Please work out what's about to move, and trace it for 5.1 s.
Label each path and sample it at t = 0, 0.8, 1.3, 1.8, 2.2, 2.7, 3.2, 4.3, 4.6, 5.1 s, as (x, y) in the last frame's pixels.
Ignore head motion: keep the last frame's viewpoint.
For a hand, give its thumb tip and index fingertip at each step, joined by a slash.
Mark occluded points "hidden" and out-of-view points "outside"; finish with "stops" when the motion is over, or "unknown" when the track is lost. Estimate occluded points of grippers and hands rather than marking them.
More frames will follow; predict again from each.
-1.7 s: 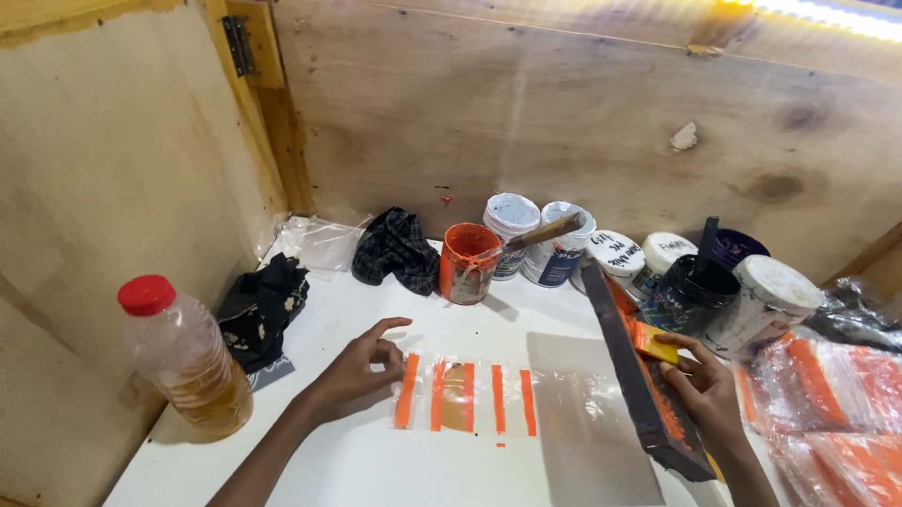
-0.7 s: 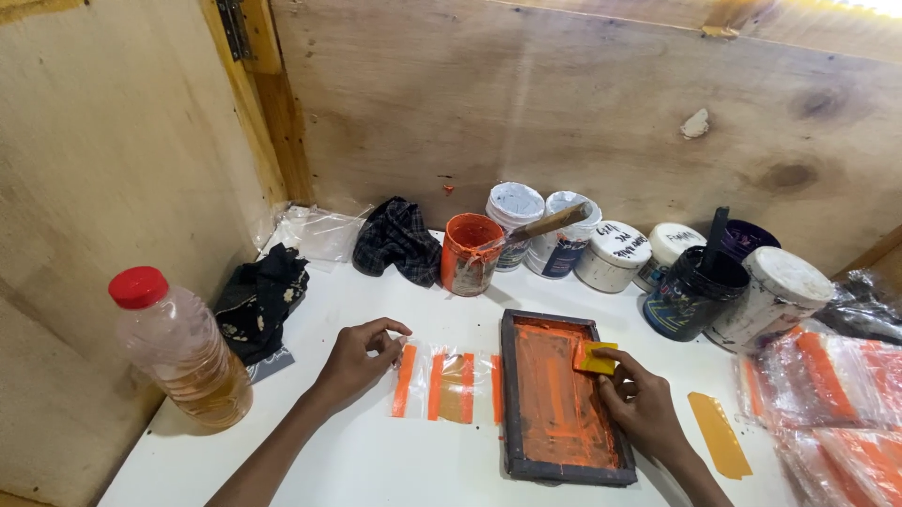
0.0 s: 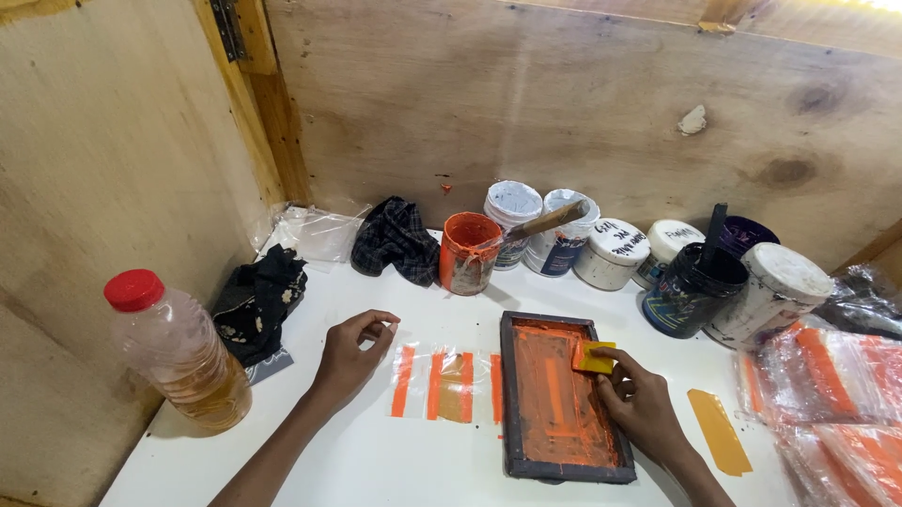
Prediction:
small yellow squeegee: (595, 358) (595, 358) (595, 358) (593, 359) (594, 357) (589, 357) (583, 345) (580, 334) (571, 333) (561, 336)
left hand: (393, 327)/(399, 327) (389, 271)/(359, 262) (365, 274)/(364, 277) (515, 442)/(513, 391) (522, 464)/(521, 414) (522, 478)/(519, 420) stops
right hand: (599, 379)/(592, 353) (598, 379)/(592, 356) (599, 379)/(590, 357) (595, 377)/(590, 345) (596, 372)/(604, 336) (595, 371)/(601, 339) (581, 351)/(585, 329) (578, 337)/(573, 324) (566, 338)/(565, 326) (557, 341)/(550, 321)

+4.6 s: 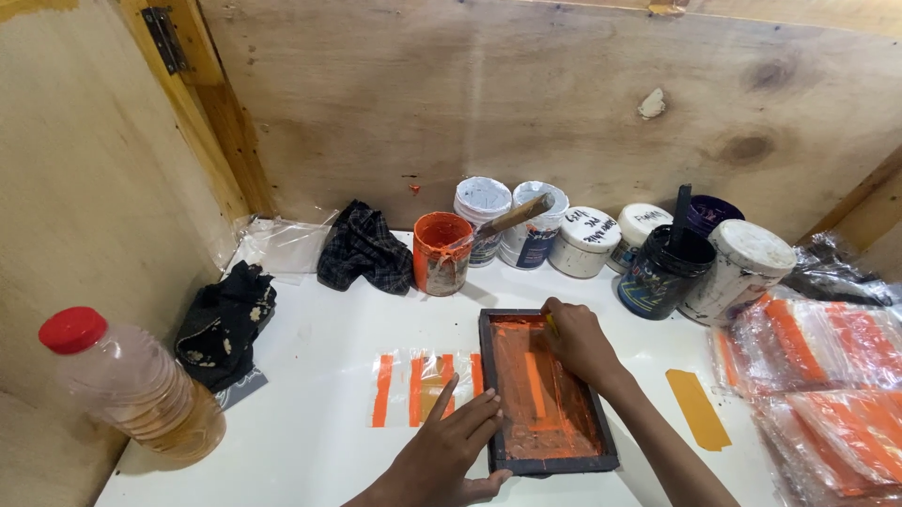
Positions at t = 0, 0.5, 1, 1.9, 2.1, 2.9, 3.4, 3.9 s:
small yellow squeegee: (550, 324) (539, 328) (533, 321) (529, 329) (531, 345) (537, 386) (543, 360) (539, 387)
right hand: (545, 329)/(543, 318) (535, 334)/(528, 314) (535, 325)/(534, 317) (553, 342)/(531, 328) (551, 361)/(532, 341) (551, 401)/(538, 382) (555, 373)/(549, 354) (551, 399)/(549, 400)

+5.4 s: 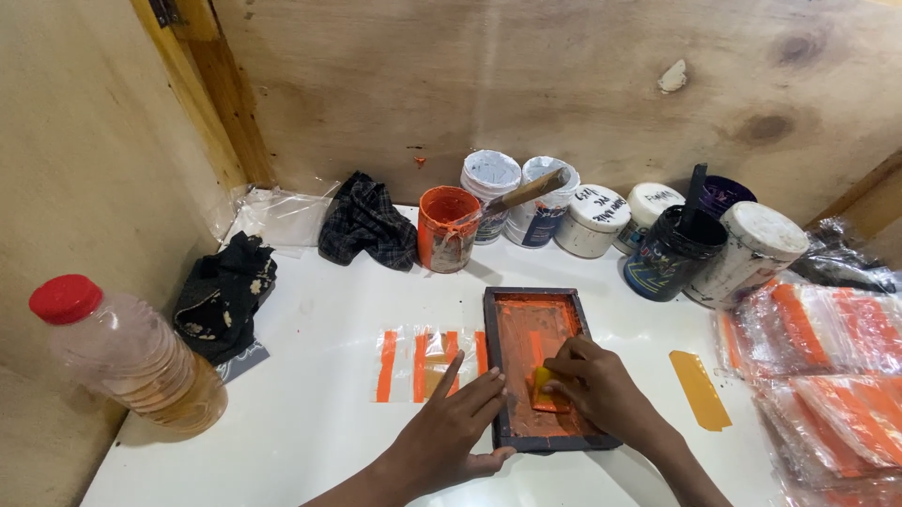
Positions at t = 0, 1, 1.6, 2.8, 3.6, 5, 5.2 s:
small yellow squeegee: (547, 389) (537, 316) (577, 307) (580, 332) stops
left hand: (513, 455)/(509, 399) (513, 453)/(508, 400) (450, 373)/(457, 326) (383, 327)/(373, 336) stops
right hand: (547, 386)/(541, 372) (536, 313)/(533, 302) (595, 300)/(592, 292) (581, 340)/(575, 313) (582, 351)/(576, 327) stops

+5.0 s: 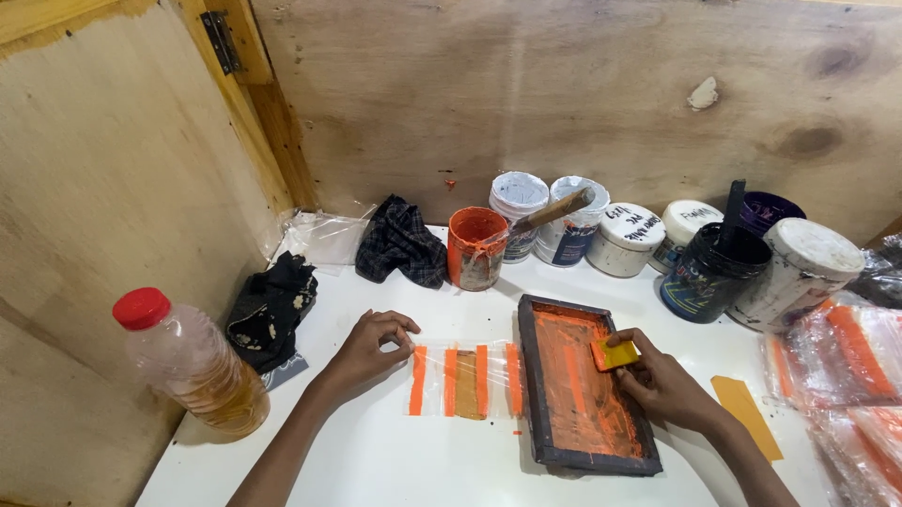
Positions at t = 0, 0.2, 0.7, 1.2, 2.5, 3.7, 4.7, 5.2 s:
small yellow squeegee: (613, 352) (614, 352) (615, 351) (616, 351) (628, 349) (618, 351) (580, 317) (574, 324)
left hand: (411, 350)/(404, 355) (411, 347)/(403, 354) (410, 348)/(405, 355) (410, 347)/(401, 356) (403, 331)/(408, 338) (449, 356)/(447, 345) (523, 488)/(554, 454) (539, 481)/(549, 458)
right hand: (616, 370)/(608, 349) (617, 371)/(609, 348) (618, 370)/(610, 347) (620, 371)/(609, 348) (632, 369)/(622, 343) (628, 348)/(641, 327) (594, 316)/(590, 303) (588, 335)/(580, 327)

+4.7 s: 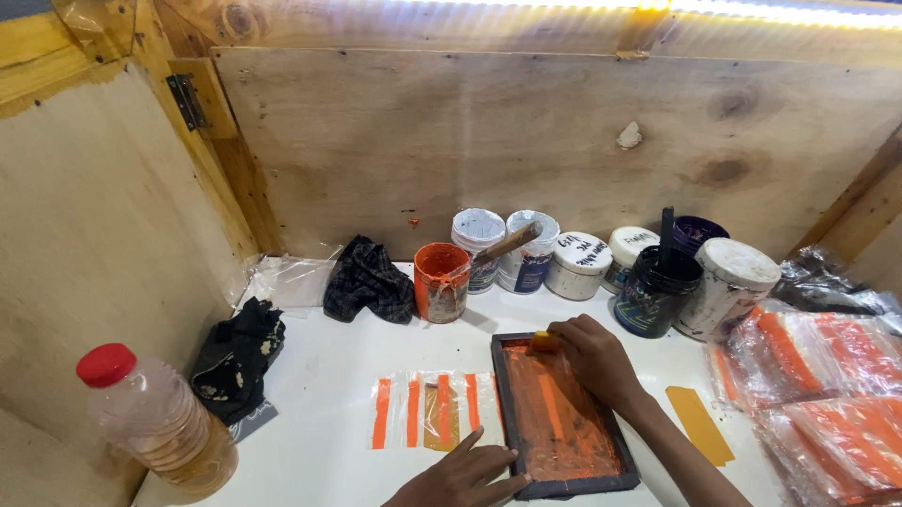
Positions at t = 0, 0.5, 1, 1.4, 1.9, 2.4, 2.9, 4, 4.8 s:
small yellow squeegee: (544, 342) (539, 349) (544, 378) (547, 396) (552, 421) (559, 429) (569, 423) (558, 420) (552, 390)
left hand: outside/(529, 479) outside/(524, 484) (520, 494)/(526, 483) (517, 496)/(525, 483) (518, 494)/(524, 481) (519, 499)/(524, 483) (514, 506)/(528, 479) outside/(539, 492) outside/(535, 495)
right hand: (557, 340)/(552, 328) (553, 359)/(545, 352) (563, 391)/(545, 374) (565, 411)/(551, 394) (576, 437)/(558, 417) (571, 432)/(563, 429) (572, 417)/(564, 408) (558, 410)/(567, 417) (549, 384)/(552, 384)

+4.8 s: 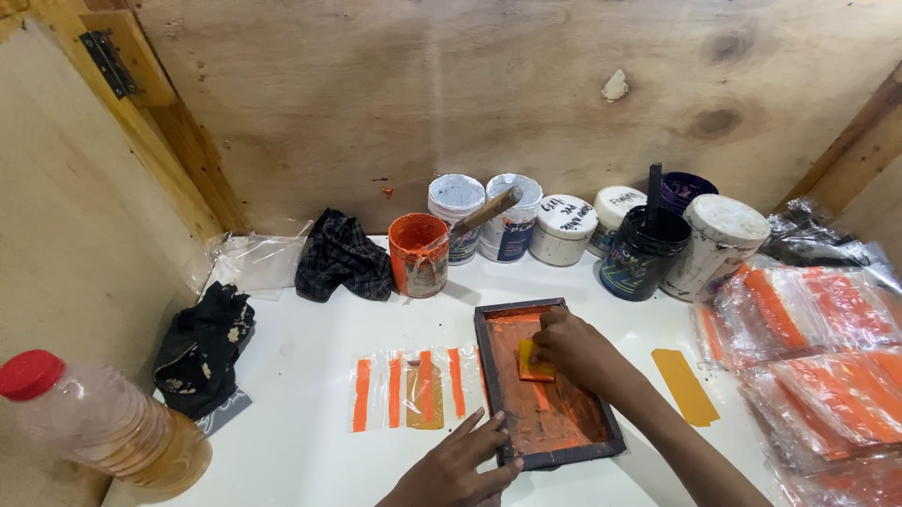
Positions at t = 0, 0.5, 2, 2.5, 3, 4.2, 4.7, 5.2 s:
small yellow squeegee: (534, 361) (534, 343) (565, 335) stops
left hand: (509, 492)/(517, 469) (507, 484)/(517, 465) (358, 344)/(364, 357) (356, 361)/(359, 363) (352, 359)/(353, 367) stops
right hand: (531, 355)/(535, 355) (535, 340)/(543, 343) (565, 330)/(577, 318) (573, 351)/(563, 329) (576, 357)/(565, 332) stops

